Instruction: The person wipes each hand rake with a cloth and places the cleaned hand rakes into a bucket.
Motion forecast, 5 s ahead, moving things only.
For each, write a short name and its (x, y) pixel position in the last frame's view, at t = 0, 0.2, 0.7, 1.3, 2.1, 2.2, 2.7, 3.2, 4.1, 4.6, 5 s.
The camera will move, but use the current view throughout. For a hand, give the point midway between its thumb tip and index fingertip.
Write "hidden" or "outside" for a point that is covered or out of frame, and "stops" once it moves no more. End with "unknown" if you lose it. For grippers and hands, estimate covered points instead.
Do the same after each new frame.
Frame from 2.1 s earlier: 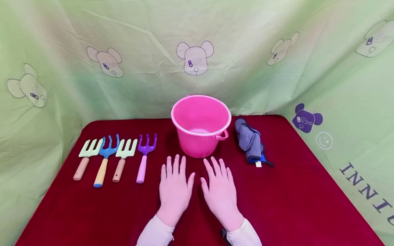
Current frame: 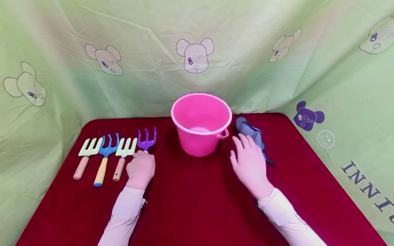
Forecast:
purple hand rake with pink handle: (145, 150) (143, 145) (142, 129) (171, 123) (186, 128) (186, 129) (187, 131) (188, 134) (192, 135) (194, 135) (195, 135)
gray cleaning cloth: (252, 135) (248, 134) (244, 133) (245, 133) (246, 118) (247, 114) (230, 108) (194, 122) (197, 122) (201, 120) (205, 117)
left hand: (148, 158) (146, 154) (145, 138) (174, 135) (186, 142) (186, 142) (187, 141) (191, 137) (194, 139) (197, 137) (197, 141)
right hand: (237, 145) (246, 136) (245, 133) (251, 134) (254, 118) (255, 115) (238, 113) (202, 130) (201, 132) (206, 128) (211, 123)

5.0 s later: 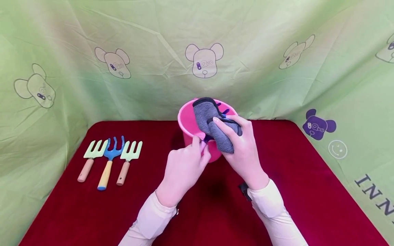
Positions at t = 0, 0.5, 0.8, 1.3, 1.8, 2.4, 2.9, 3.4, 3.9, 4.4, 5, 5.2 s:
gray cleaning cloth: (216, 124) (222, 121) (223, 121) (224, 122) (224, 122) (235, 120) (220, 130) (212, 130) (213, 128) stops
right hand: (221, 130) (228, 125) (229, 124) (231, 124) (229, 125) (240, 127) (227, 138) (219, 139) (218, 137) (220, 135) stops

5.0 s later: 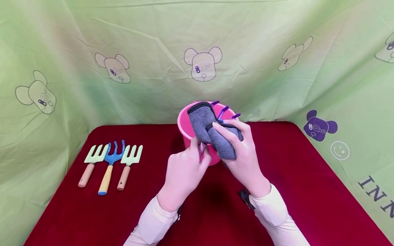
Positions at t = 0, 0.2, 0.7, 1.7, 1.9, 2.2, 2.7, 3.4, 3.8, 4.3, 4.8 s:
gray cleaning cloth: (214, 130) (214, 129) (217, 127) (221, 125) (221, 125) (222, 124) (224, 123) (227, 122) (226, 123) (225, 125) (244, 119)
right hand: (220, 136) (220, 135) (222, 134) (226, 132) (227, 132) (228, 132) (230, 129) (233, 126) (234, 127) (233, 128) (250, 125)

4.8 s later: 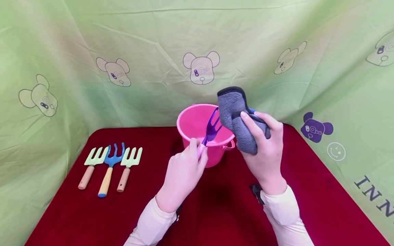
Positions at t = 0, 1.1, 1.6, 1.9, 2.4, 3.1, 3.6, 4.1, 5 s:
gray cleaning cloth: (240, 120) (211, 140) (208, 139) (209, 139) (221, 132) (237, 122) (244, 120) (249, 118) (254, 115)
right hand: (246, 125) (219, 149) (214, 148) (214, 146) (226, 137) (243, 127) (250, 124) (256, 120) (260, 117)

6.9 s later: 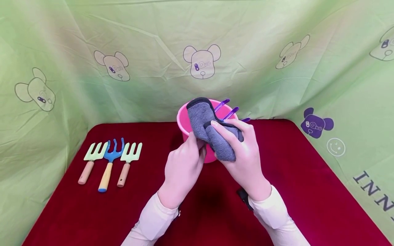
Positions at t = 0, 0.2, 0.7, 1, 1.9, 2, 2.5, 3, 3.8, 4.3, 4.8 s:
purple hand rake with pink handle: (205, 137) (205, 137) (208, 138) (209, 139) (212, 141) (212, 141) (217, 136) (210, 121) hidden hidden hidden
gray cleaning cloth: (214, 128) (215, 126) (218, 124) (220, 123) (232, 117) (233, 116) (245, 112) (246, 112) (242, 113) (237, 115) (235, 116)
left hand: (204, 144) (205, 144) (207, 143) (208, 144) (211, 145) (211, 145) (210, 143) (211, 121) (219, 132) (216, 130) (207, 123)
right hand: (219, 136) (220, 133) (223, 130) (226, 127) (238, 120) (239, 120) (250, 116) (252, 116) (247, 118) (244, 120) (242, 122)

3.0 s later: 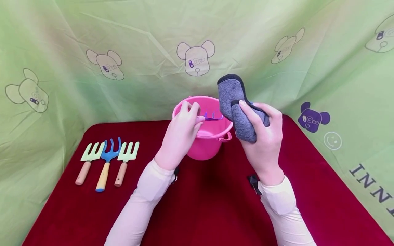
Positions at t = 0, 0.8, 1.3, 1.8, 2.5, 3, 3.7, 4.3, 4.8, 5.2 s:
purple hand rake with pink handle: (203, 119) hidden hidden hidden (201, 133) (201, 133) (201, 133) (201, 133) (201, 133) hidden
gray cleaning cloth: (239, 109) (235, 110) (231, 112) (229, 113) (228, 113) (227, 113) (224, 116) (224, 116) (222, 118) (217, 122)
light green hand rake with wooden handle: (125, 162) (125, 162) (125, 162) (125, 162) (125, 162) (125, 161) (125, 162) (126, 157) (130, 142) (164, 141)
left hand: (206, 119) (214, 130) (211, 127) (202, 121) (136, 156) (125, 168) (125, 167) (126, 163) (131, 150) (164, 147)
right hand: (245, 113) (241, 115) (237, 117) (235, 119) unknown

